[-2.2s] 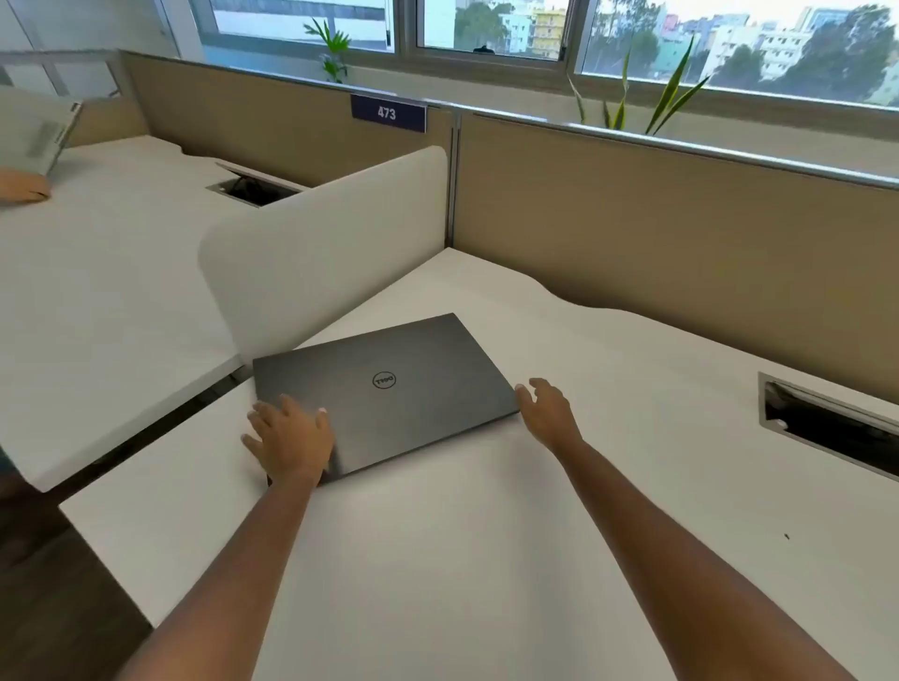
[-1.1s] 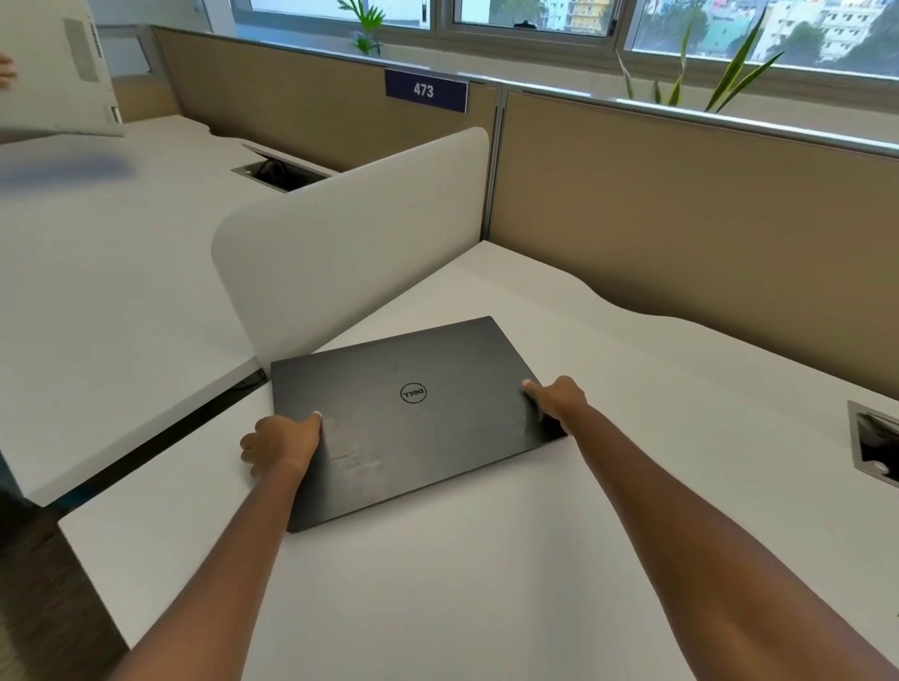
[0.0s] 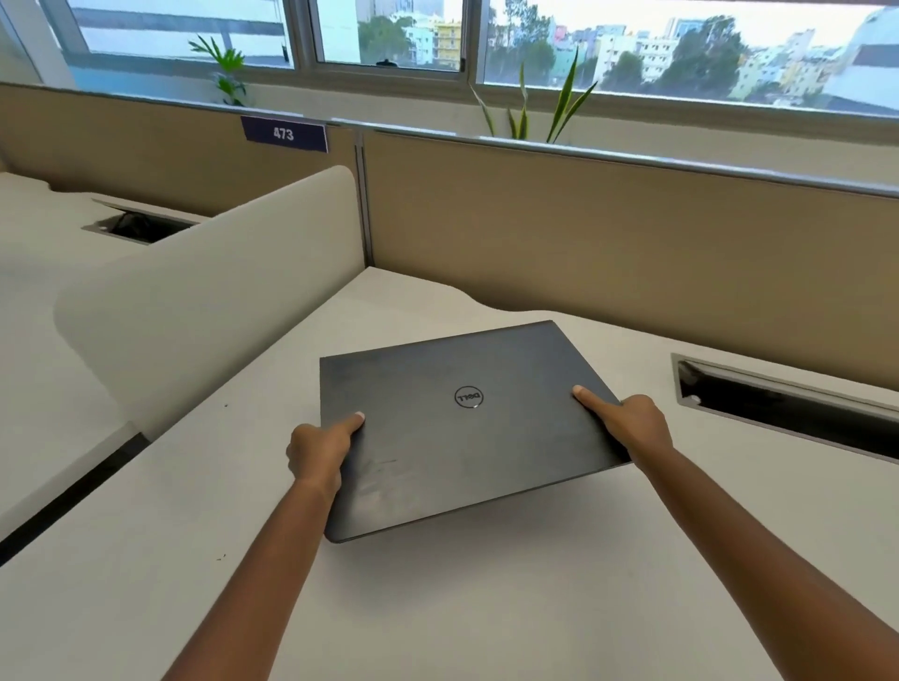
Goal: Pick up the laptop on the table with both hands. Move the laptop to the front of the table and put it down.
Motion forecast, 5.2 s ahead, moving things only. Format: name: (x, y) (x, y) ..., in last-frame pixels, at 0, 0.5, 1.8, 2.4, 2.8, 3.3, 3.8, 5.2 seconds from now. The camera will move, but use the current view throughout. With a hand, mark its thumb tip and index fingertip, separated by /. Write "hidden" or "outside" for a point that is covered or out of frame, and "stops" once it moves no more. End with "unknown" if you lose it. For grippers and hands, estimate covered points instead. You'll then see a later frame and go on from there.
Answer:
dark gray Dell laptop: (469, 417) (680, 491) (759, 555) (754, 551) (756, 554) (761, 558) (772, 563) (764, 559)
left hand: (361, 414)/(341, 433) (553, 454)/(527, 468) (634, 474)/(591, 470) (632, 471)/(604, 478) (631, 475)/(606, 482) (629, 475)/(592, 470) (602, 502)/(575, 500) (617, 504)/(588, 495)
right hand: (574, 387)/(607, 424) (826, 488)/(873, 556) outside outside outside outside outside outside

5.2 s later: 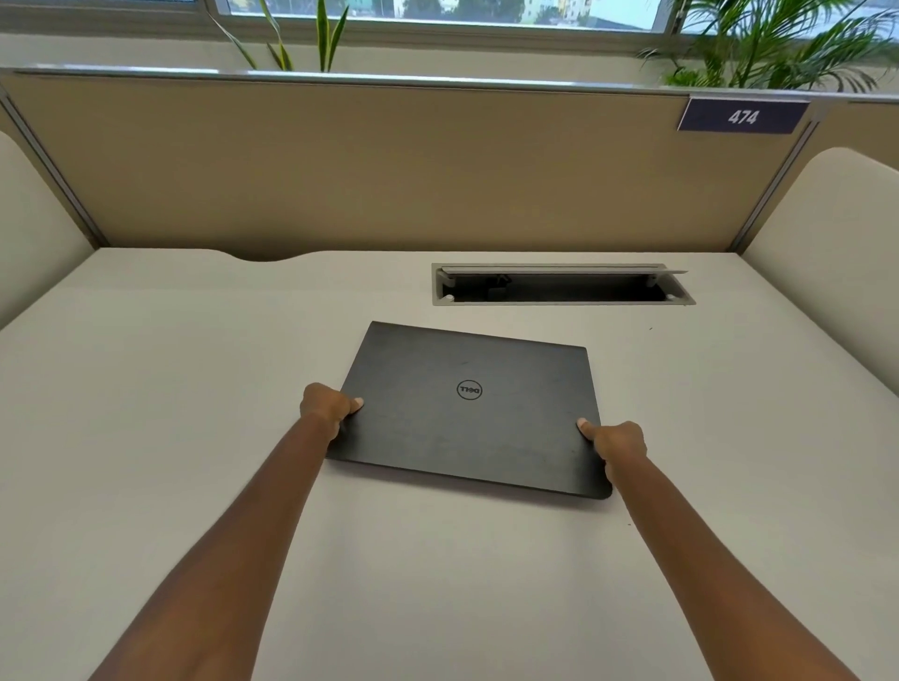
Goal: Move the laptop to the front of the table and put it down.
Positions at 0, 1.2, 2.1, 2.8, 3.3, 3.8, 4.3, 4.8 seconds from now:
left hand: (361, 403)/(340, 406) (355, 405)/(355, 421) (365, 413)/(343, 419) (362, 409)/(346, 418) (360, 412)/(360, 419) (361, 412)/(352, 414) (385, 414)/(357, 394) (468, 427)/(439, 389)
right hand: (577, 421)/(601, 437) (599, 397)/(611, 422) (598, 410)/(622, 425) (596, 418)/(623, 432) (598, 417)/(623, 430) (599, 416)/(622, 433) (585, 413)/(605, 401) (500, 427)/(516, 397)

